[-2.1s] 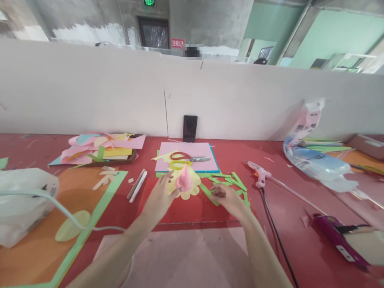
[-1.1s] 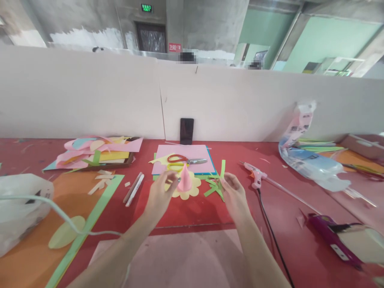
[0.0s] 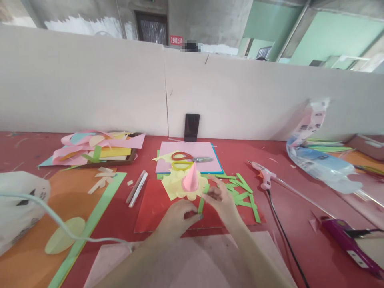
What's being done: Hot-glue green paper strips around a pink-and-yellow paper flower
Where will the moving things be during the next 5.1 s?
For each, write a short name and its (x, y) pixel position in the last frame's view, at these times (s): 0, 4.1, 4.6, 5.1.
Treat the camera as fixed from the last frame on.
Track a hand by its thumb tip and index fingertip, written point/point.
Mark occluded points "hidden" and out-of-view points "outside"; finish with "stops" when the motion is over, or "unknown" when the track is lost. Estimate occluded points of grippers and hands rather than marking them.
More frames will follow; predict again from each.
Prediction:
pink hot glue gun: (265, 174) hidden (274, 153) (235, 170)
left hand: (200, 213)/(199, 217) (176, 197)/(184, 191) (178, 196)/(184, 193) (178, 198)/(179, 185)

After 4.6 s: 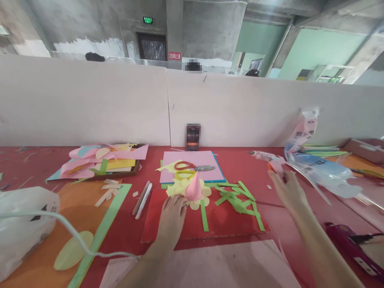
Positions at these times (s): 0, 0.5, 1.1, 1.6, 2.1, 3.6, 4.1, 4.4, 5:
pink hot glue gun: (273, 161) (238, 178) (233, 188) (231, 189) hidden (234, 187) (223, 193) (223, 193) (226, 191)
green paper strip: (204, 215) (204, 215) (204, 215) (205, 214) (207, 211) (203, 215) (203, 223) stops
left hand: (183, 206)/(189, 203) (184, 208)/(184, 195) (191, 208)/(192, 195) (206, 227)/(207, 223) (205, 226)/(206, 229) (204, 232)/(211, 234) (183, 205)/(188, 198) (184, 207)/(191, 198) (193, 214)/(194, 200)
right hand: (270, 173)/(275, 174) (236, 190)/(242, 186) (232, 197)/(236, 190) (232, 198)/(234, 189) unknown

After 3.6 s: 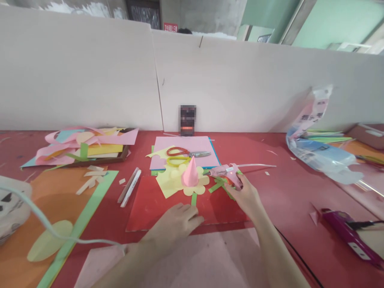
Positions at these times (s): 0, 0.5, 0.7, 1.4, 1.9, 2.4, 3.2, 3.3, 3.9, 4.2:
pink hot glue gun: (230, 174) (217, 180) stops
green paper strip: (194, 203) (193, 211) stops
left hand: (194, 220)/(202, 222) (173, 193)/(178, 186) (174, 195)/(181, 186) (183, 201)/(185, 187) (182, 199)/(186, 187) stops
right hand: (227, 183)/(231, 176) (219, 192)/(223, 183) (218, 193)/(222, 184) (221, 190)/(225, 182) stops

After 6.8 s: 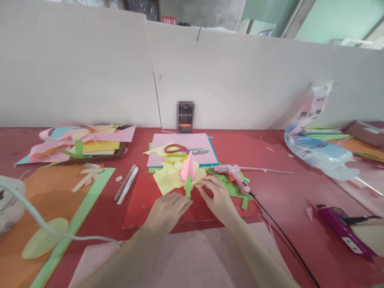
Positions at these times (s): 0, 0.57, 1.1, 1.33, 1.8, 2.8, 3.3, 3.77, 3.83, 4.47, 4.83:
green paper strip: (188, 190) (189, 192) (189, 195) stops
left hand: (189, 202)/(188, 206) (192, 205)/(187, 212) (191, 203)/(188, 205) (186, 198)/(187, 191) (187, 201)/(188, 193) (188, 201)/(187, 195) (187, 201)/(187, 195) (188, 206)/(187, 195) (188, 206)/(188, 195) (190, 205)/(189, 186) (193, 202)/(191, 187)
right hand: (202, 187)/(197, 186) (199, 189)/(190, 185) (199, 189)/(190, 184) (200, 188)/(191, 184) (196, 190)/(188, 189) (197, 189)/(188, 184) (199, 187)/(190, 185) stops

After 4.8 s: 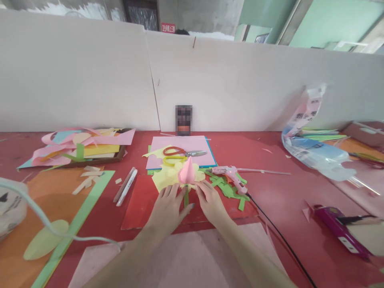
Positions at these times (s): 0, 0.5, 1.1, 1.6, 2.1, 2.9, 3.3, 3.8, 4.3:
pink hot glue gun: (231, 174) (231, 174) (230, 172) (232, 170) (231, 171) (231, 168) (230, 168) stops
green paper strip: (187, 198) (187, 198) (181, 196) (172, 192) (164, 187) stops
green paper strip: hidden (212, 186) (212, 186) (212, 186) (212, 186) (216, 183) (218, 183) (214, 191) (214, 194)
left hand: (191, 203)/(188, 188) (181, 180)/(183, 167) (185, 155)/(186, 156) (186, 155)/(189, 157) (202, 176)/(204, 173) (205, 193)/(209, 192) (211, 196)/(210, 192) (210, 198)/(207, 191) (204, 198)/(207, 198)
right hand: (198, 187)/(190, 185) (224, 175)/(216, 173) (233, 176)/(236, 180) (239, 174)/(238, 177) (239, 175)/(239, 178) (239, 173)/(238, 176) (236, 173)/(234, 176) (234, 173)/(233, 176) (233, 173)/(232, 174)

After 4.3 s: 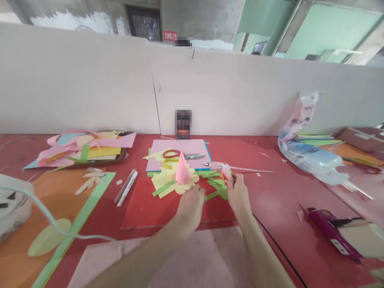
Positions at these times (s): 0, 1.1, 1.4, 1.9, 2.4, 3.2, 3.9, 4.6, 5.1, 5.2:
pink hot glue gun: (224, 170) (223, 170) (222, 170) (214, 173) (206, 180) stops
green paper strip: (211, 195) (213, 194) (214, 195) (198, 199) (195, 199) (195, 198) (194, 197) (172, 187) (176, 190) (177, 191)
left hand: (201, 199)/(204, 200) (199, 203)/(205, 205) (201, 202)/(207, 202) (182, 210)/(193, 208) (185, 207)/(190, 211) (184, 207)/(190, 212) (181, 212)/(191, 209) (165, 195)/(173, 196) (172, 204)/(177, 205) (175, 205)/(179, 207)
right hand: (229, 175)/(228, 176) (227, 175)/(227, 176) (227, 175)/(226, 174) (211, 183)/(220, 176) (208, 189)/(213, 182) (207, 189)/(210, 183) stops

